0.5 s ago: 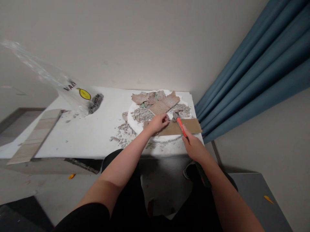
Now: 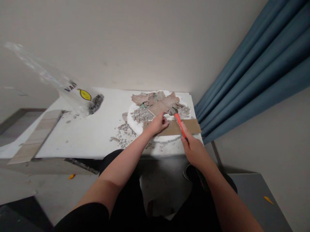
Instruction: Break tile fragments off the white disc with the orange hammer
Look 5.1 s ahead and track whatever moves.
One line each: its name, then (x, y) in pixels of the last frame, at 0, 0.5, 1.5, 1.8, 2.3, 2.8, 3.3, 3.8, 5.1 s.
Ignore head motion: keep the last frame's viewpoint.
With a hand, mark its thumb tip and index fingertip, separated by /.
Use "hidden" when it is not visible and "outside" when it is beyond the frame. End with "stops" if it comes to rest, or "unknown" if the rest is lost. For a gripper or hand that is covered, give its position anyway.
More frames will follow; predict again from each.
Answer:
orange-handled hammer: (182, 128) (181, 130) (175, 134) (176, 133) (184, 130) stops
left hand: (168, 124)/(168, 115) (168, 125)/(168, 116) (159, 122)/(160, 111) (152, 117)/(151, 108) (124, 123)/(121, 121) (132, 132)/(131, 133) (135, 131)/(131, 131) (135, 132)/(131, 129) (168, 121)/(169, 120)

